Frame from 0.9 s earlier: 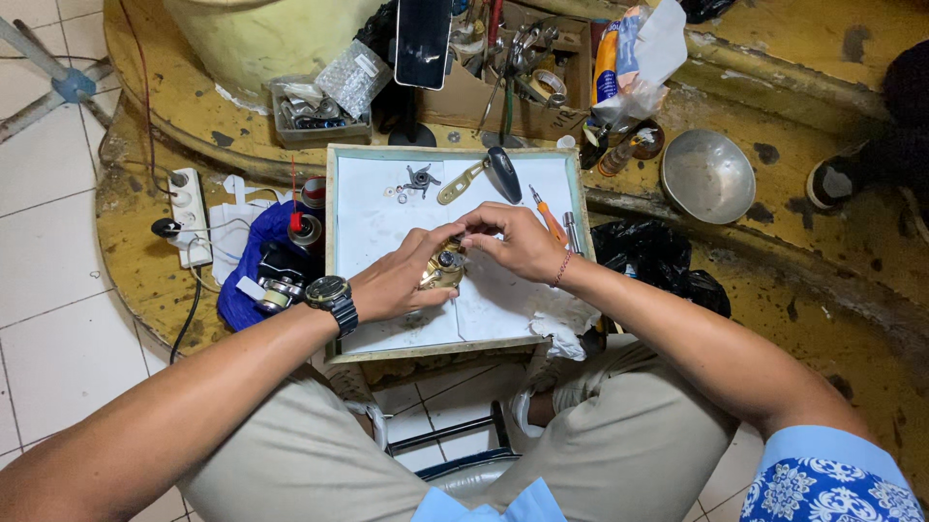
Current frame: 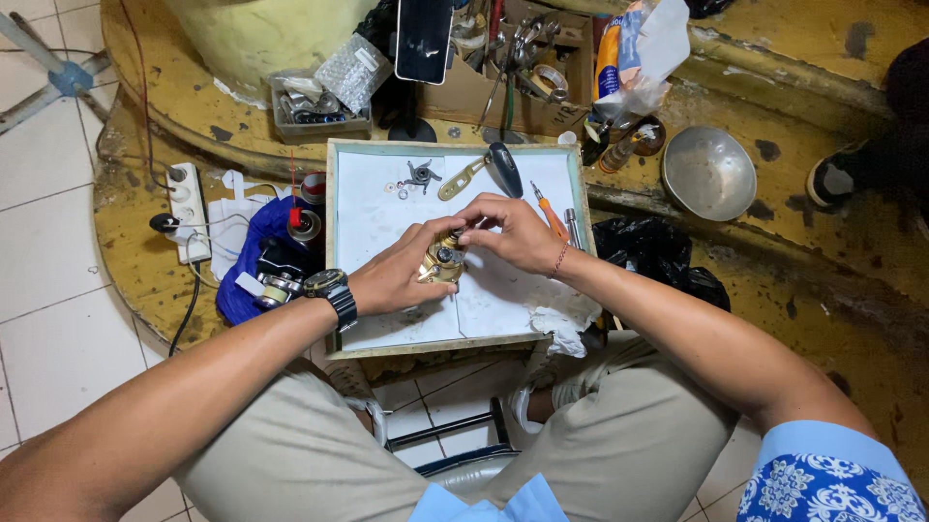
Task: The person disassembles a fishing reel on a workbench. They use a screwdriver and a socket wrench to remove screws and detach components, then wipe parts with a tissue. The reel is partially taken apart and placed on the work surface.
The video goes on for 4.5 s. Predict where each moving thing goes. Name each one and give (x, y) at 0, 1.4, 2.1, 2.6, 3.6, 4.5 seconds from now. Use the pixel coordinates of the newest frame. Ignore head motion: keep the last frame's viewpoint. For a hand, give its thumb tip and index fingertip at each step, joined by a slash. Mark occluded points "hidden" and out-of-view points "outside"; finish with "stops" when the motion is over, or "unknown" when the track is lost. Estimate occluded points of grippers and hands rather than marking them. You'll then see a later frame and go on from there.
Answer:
left hand: (456, 283)/(464, 216) (463, 285)/(471, 214) (457, 289)/(463, 217) (451, 259)/(472, 213) (433, 204)/(429, 211) (435, 215)/(429, 217)
right hand: (459, 239)/(455, 223) (454, 241)/(456, 226) (452, 242)/(457, 228) (451, 238)/(464, 220) (442, 219)/(431, 202) (431, 225)/(441, 212)

